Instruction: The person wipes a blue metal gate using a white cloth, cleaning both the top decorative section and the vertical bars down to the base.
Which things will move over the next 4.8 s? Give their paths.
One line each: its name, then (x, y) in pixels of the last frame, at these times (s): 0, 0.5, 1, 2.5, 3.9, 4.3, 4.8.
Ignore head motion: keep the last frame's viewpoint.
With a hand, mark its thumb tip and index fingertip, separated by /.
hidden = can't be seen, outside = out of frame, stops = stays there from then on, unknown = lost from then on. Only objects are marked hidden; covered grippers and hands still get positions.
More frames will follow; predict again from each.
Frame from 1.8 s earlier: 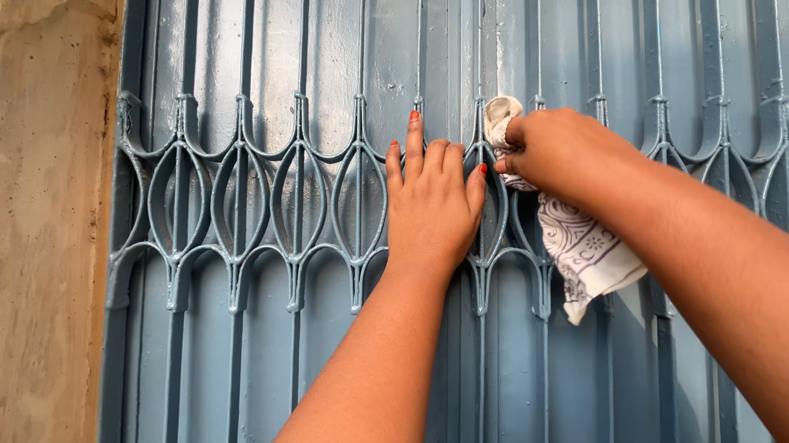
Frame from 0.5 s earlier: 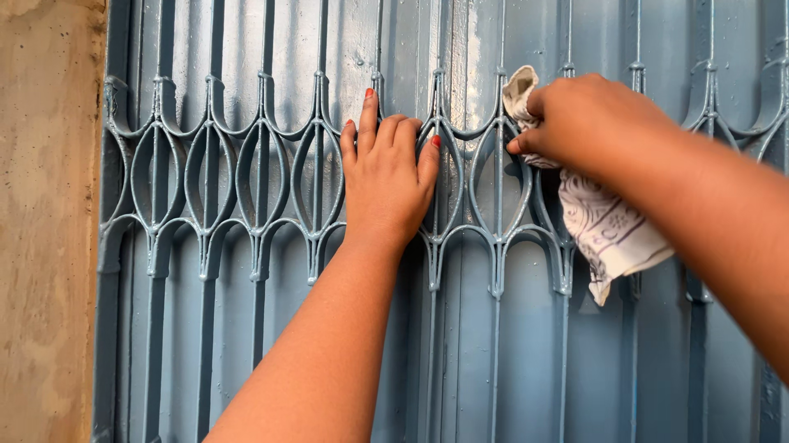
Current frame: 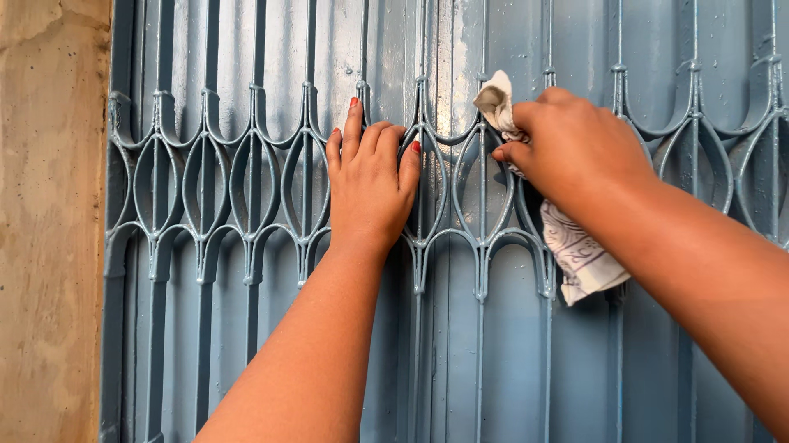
white cloth with purple pattern: (557, 207) (649, 202) (635, 197) (728, 181) (744, 191) outside outside
left hand: (413, 147)/(400, 134) (413, 148)/(399, 133) (415, 156)/(397, 123) (586, 176)/(583, 104) (666, 168)/(607, 119) stops
right hand: (500, 154)/(527, 134) (547, 159)/(594, 131) (544, 161)/(590, 130) (679, 117)/(683, 98) (648, 162)/(666, 130) (720, 121)/(717, 82) (744, 122)/(724, 116)

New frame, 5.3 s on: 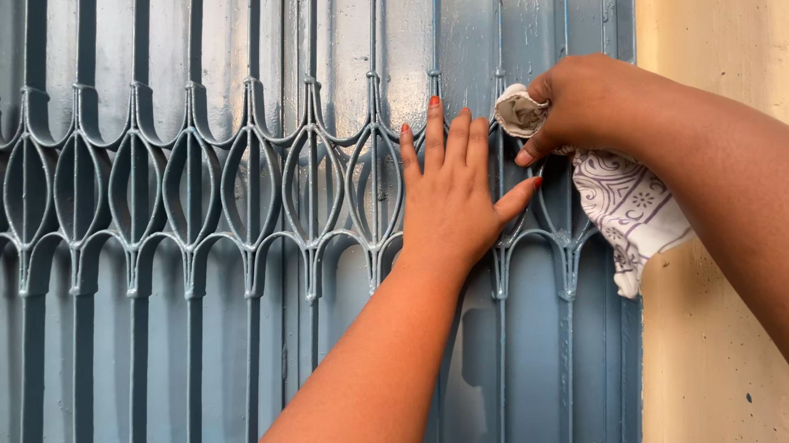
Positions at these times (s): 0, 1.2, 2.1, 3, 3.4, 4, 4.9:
white cloth with purple pattern: (598, 178) (648, 187) (472, 155) (324, 159) (310, 156) (317, 139) (308, 168)
left hand: (531, 180)/(475, 118) (532, 178)/(475, 120) (436, 142)/(402, 83) (332, 174)/(284, 94) (271, 159)/(273, 89) (317, 112)/(302, 61) (321, 169)/(298, 137)
right hand: (528, 168)/(538, 107) (577, 138)/(606, 106) (439, 92)/(444, 52) (322, 83)/(326, 51) (326, 158)/(342, 112) (333, 173)/(335, 123) (334, 174)/(334, 138)

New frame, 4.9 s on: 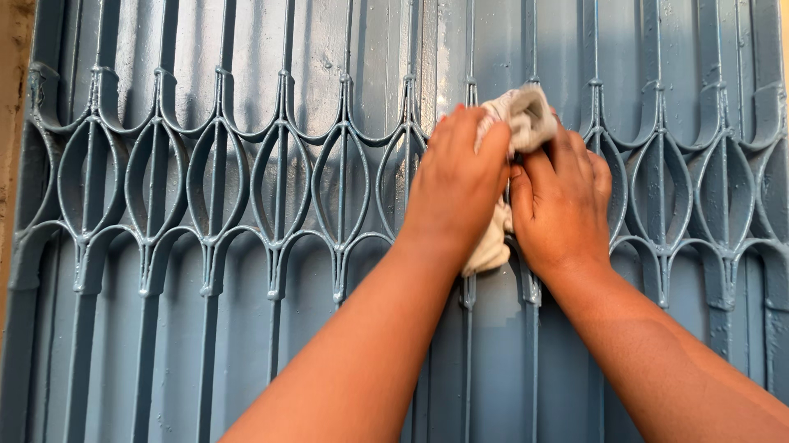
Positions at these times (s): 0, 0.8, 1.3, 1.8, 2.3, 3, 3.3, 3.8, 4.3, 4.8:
white cloth with purple pattern: (499, 166) (445, 127) (425, 133) (423, 157) (424, 148) (389, 140) (391, 115) (384, 105) (303, 113) (256, 141)
left hand: (508, 168)/(501, 133) (420, 142)/(414, 95) (440, 169)/(424, 117) (417, 199)/(428, 156) (418, 189)/(427, 143) (390, 193)/(386, 146) (385, 143)/(391, 94) (390, 151)/(389, 101) (261, 148)/(281, 87) (245, 184)/(248, 139)
right hand: (516, 174)/(517, 138) (512, 173)/(516, 129) (453, 152)/(464, 140) (452, 157)/(459, 121) (445, 155)/(466, 114) (445, 153)/(466, 99) (443, 155)/(469, 99) (398, 145)/(414, 103) (364, 148)/(411, 93) (301, 146)/(362, 98)

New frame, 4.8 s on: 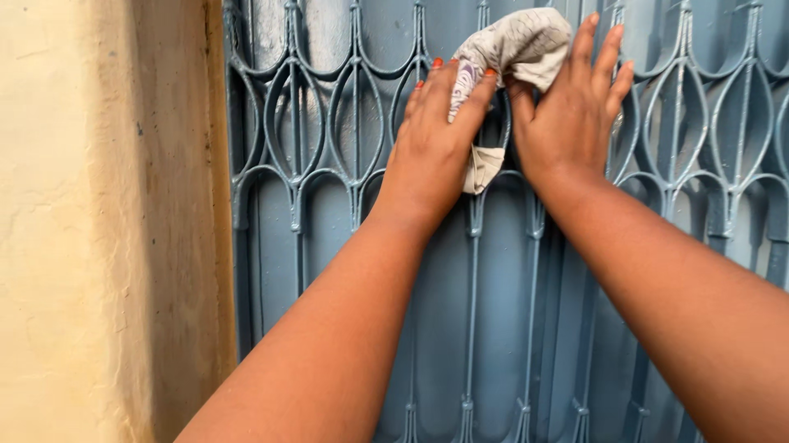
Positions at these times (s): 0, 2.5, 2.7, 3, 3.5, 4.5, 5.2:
white cloth with purple pattern: (493, 74) hidden (340, 133) (399, 99) (501, 40) (620, 70) (674, 82)
left hand: (466, 120)/(490, 72) (320, 153)/(245, 108) (325, 157)/(251, 108) (329, 155)/(249, 107) (318, 154)/(256, 104) (547, 107)/(513, 50) (545, 112)/(554, 41)
right hand: (510, 80)/(583, 24) (313, 128)/(291, 117) (325, 129)/(300, 111) (402, 104)/(400, 93) (519, 74)/(505, 48) (585, 93)/(589, 50) (678, 56)/(675, 11)

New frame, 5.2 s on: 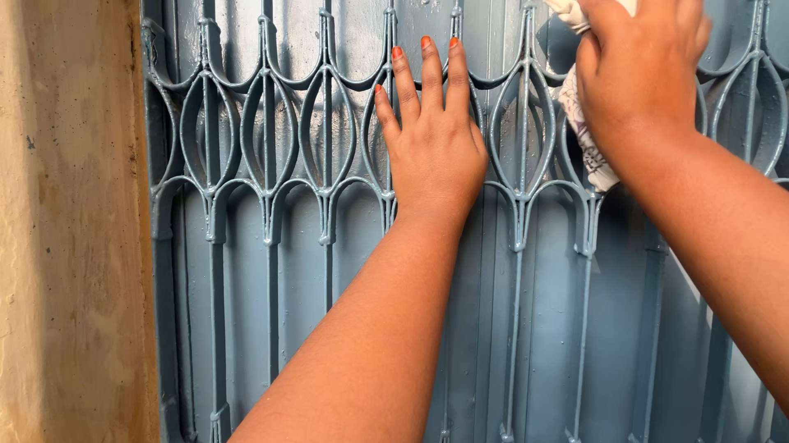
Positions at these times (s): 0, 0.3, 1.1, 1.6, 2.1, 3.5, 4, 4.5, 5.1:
white cloth with purple pattern: (586, 80) (596, 97) (634, 72) (696, 64) (726, 21) outside outside outside outside
left hand: (459, 115)/(452, 42) (459, 116)/(453, 42) (609, 96)/(593, 37) (636, 105)/(599, 35) (638, 106)/(600, 38) (777, 93)/(748, 27) (766, 99)/(747, 29) (770, 98)/(759, 27) (773, 95)/(756, 26)
right hand: (586, 53)/(576, 6) (591, 102)/(587, 63) (629, 74)/(633, 40) (653, 76)/(714, 6) (730, 44)/(740, 12) outside outside outside outside

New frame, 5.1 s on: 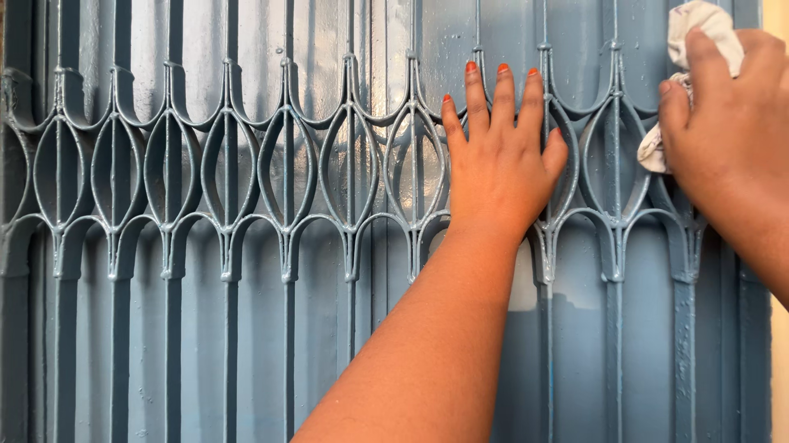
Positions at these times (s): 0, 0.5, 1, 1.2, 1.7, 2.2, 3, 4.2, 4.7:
white cloth with purple pattern: (690, 76) (699, 159) (593, 174) (585, 218) (559, 264) (544, 300) (546, 440) outside (484, 359)
left hand: (553, 132)/(529, 73) (556, 154)/(524, 87) (553, 197)/(510, 129) (541, 219)/(505, 151) (486, 280)/(460, 227) (483, 337)/(466, 317) (480, 339)/(474, 333) (531, 433)/(490, 367) (490, 333)/(458, 289)
right hand: (683, 102)/(705, 63) (693, 175)/(685, 129) (572, 194)/(579, 147) (583, 212)/(589, 169) (523, 287)/(578, 239) (530, 315)/(569, 274) (529, 431)/(556, 401) (583, 413)/(531, 383) (560, 353)/(581, 357)

